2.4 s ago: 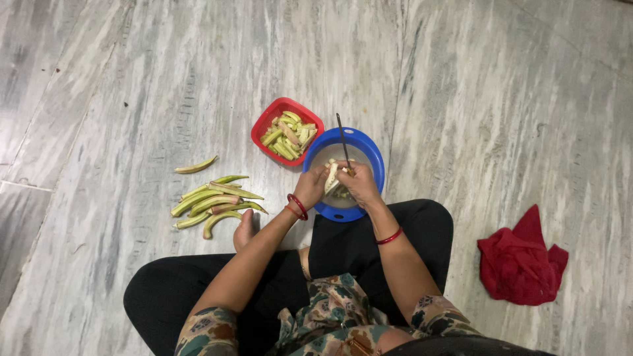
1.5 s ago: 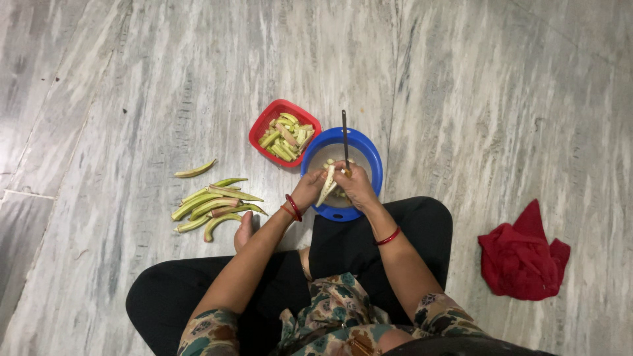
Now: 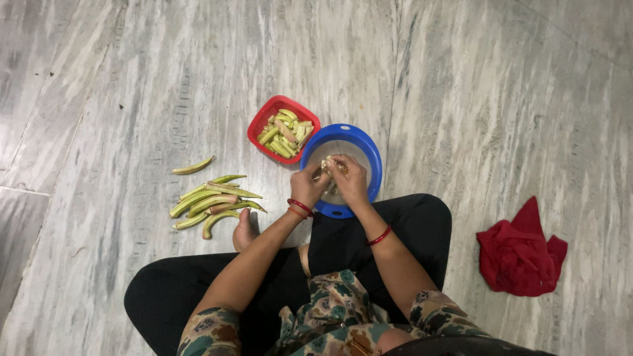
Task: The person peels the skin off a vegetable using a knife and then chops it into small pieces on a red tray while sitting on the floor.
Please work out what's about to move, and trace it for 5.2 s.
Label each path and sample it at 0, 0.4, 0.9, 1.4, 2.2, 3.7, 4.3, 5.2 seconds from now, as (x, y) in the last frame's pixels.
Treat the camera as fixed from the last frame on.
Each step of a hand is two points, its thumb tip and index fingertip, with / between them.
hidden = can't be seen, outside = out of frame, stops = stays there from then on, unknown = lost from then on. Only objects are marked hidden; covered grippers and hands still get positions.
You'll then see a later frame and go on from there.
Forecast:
dark-bladed knife: (340, 153) (345, 141) (365, 133) hidden hidden hidden hidden (334, 123)
pale split okra: (325, 168) (325, 167) (331, 162) (329, 157) (323, 161) (328, 154) (324, 154) (269, 129)
left hand: (328, 171)/(325, 165) (321, 170)/(318, 161) (319, 167)/(320, 158) (318, 167)/(315, 157) (314, 163)/(309, 162) (318, 167)/(317, 164) (313, 163)/(314, 159) (334, 191)/(341, 182)
right hand: (330, 163)/(332, 158) (331, 160)/(331, 158) (342, 154)/(342, 154) (329, 166)/(337, 154) (325, 174)/(323, 165) (329, 165)/(326, 166) (328, 168)/(327, 164) (331, 135)/(335, 124)

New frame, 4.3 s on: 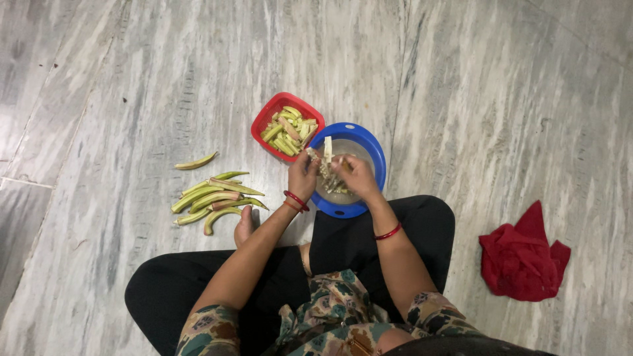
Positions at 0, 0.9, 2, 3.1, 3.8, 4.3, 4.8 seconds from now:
dark-bladed knife: hidden (340, 120) (347, 130) (328, 150) (335, 139) (344, 145) (345, 134)
pale split okra: (328, 151) (274, 124) stops
pale green okra pod: (235, 187) hidden (232, 190) (319, 172) (319, 155) stops
left hand: (318, 160)/(319, 157) (338, 189)/(346, 179) (247, 180)/(246, 180) (322, 175)/(325, 163) (306, 160)/(301, 154) (312, 166)/(311, 156) (309, 165)/(310, 156)
right hand: (333, 165)/(332, 161) (336, 133)/(340, 122) (355, 157)/(352, 153) (330, 166)/(328, 175) (348, 157)/(332, 170) (346, 158)/(336, 168) (349, 159)/(343, 157)

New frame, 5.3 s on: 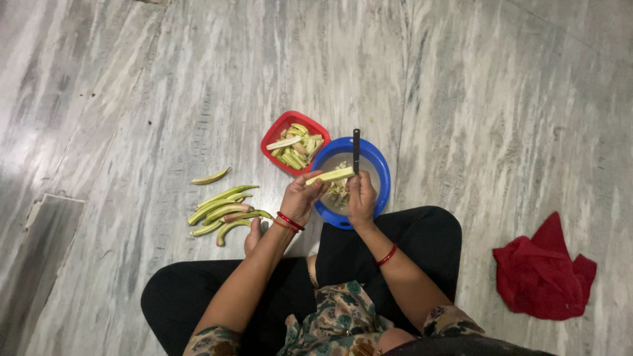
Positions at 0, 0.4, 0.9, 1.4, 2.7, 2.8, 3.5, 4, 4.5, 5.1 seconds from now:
dark-bladed knife: (356, 154) (340, 148) (303, 162) (303, 165) (347, 124) (333, 126) (308, 145) (302, 148) (296, 149) (293, 148)
pale green okra pod: (330, 176) (333, 173) (335, 172) (335, 171) (294, 142) (287, 141) (302, 159) (297, 162) stops
left hand: (318, 182)/(321, 173) (324, 182)/(325, 170) (326, 181)/(326, 172) (323, 182)/(323, 169) (279, 156)/(283, 149) (272, 154)/(274, 147) (288, 169)/(290, 162) (288, 170)/(290, 162) (291, 171)/(291, 163) (293, 170)/(293, 163)
right hand: (356, 176)/(351, 172) (339, 179)/(336, 178) (323, 194)/(317, 183) (324, 192)/(320, 187) (348, 155)/(344, 155) (338, 154)/(334, 156) (312, 152)/(313, 166) (307, 157)/(305, 167) (303, 160)/(306, 173) (302, 160)/(307, 180)

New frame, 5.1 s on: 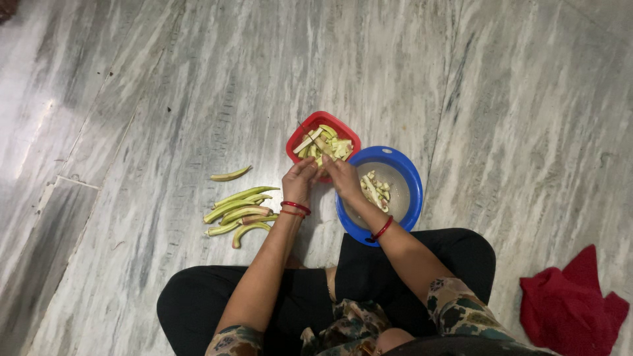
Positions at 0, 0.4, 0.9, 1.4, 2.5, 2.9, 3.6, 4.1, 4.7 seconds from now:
dark-bladed knife: (315, 144) (310, 138) (304, 139) hidden (346, 135) (360, 133) (380, 157) (398, 167) (401, 157)
curved yellowish okra pod: (230, 176) (230, 176) (230, 176) (230, 176) (222, 179) (245, 161) (401, 195) (407, 172) (419, 180)
left hand: (314, 166)/(315, 160) (313, 165)/(314, 158) (313, 165)/(313, 158) (309, 161)/(304, 146) (236, 172)/(232, 166) (254, 156)/(254, 150) (380, 186)/(384, 179) (371, 172)/(373, 163) (378, 180)/(375, 168)
right hand: (324, 157)/(327, 177) (326, 157)/(323, 171) (322, 158)/(317, 165) (336, 149)/(330, 164) (347, 171)/(361, 152) (357, 161)/(369, 155) (387, 181)/(385, 184) (404, 176)/(394, 189) (401, 179)/(391, 184)

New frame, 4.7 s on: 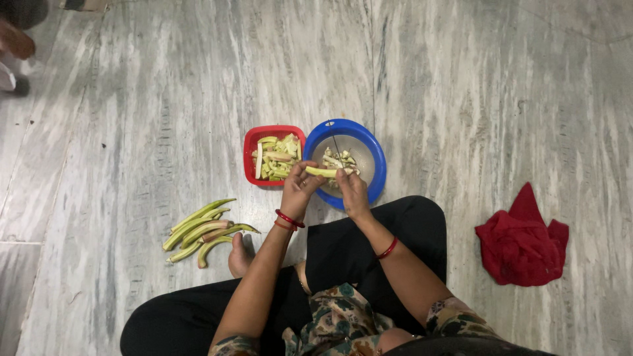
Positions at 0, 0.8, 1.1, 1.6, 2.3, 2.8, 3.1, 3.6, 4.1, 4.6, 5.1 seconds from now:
dark-bladed knife: (337, 150) (342, 142) (339, 142) (331, 145) (293, 164) (295, 146) (260, 132) (263, 138) (253, 142) stops
curved yellowish okra pod: (325, 172) (330, 170) (330, 171) (328, 170) (321, 166) (243, 152) (257, 162) stops
left hand: (320, 177)/(315, 165) (323, 178)/(320, 169) (323, 178)/(320, 168) (322, 178)/(319, 167) (317, 174)/(309, 160) (243, 156)/(234, 148) (264, 164)/(254, 151) (264, 164)/(252, 154) (265, 165)/(254, 154) (267, 165)/(263, 157) (263, 163)/(261, 156)
right hand: (340, 171)/(335, 177) (351, 168)/(344, 167) (347, 169)/(341, 166) (335, 174)/(330, 174) (313, 193)/(310, 185) (307, 173)/(307, 179) (278, 150)/(284, 161) (275, 151)/(281, 165) (271, 155)/(280, 169) (271, 156)/(277, 167) (272, 155)/(271, 168)

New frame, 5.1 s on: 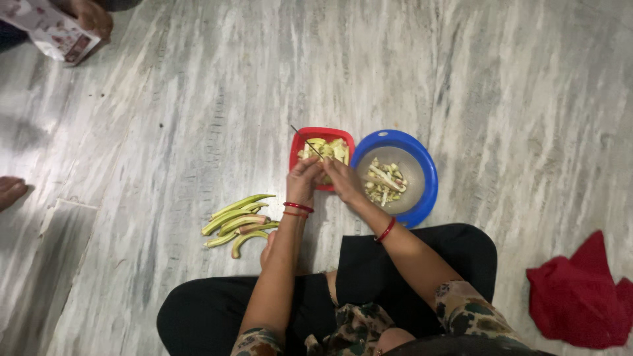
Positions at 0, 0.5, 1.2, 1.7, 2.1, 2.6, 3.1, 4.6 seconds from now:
dark-bladed knife: (308, 143) hidden hidden (367, 130) (372, 145) (380, 164) hidden (400, 148)
long green okra pod: (242, 202) (242, 202) (248, 197) (246, 179) (372, 174) (373, 190) (357, 170) (367, 172)
left hand: (318, 166)/(316, 158) (320, 167)/(319, 159) (249, 191)/(248, 191) (251, 177)/(252, 172) (370, 188)/(366, 173) (381, 195)/(381, 181) (345, 167)/(333, 165) (356, 178)/(359, 171)
right hand: (328, 160)/(324, 172) (332, 158)/(331, 176) (362, 142)/(351, 158) (378, 145)/(365, 159) (395, 174)/(384, 184) (387, 180)/(386, 190) (406, 172)/(392, 183) (402, 175)/(397, 175)

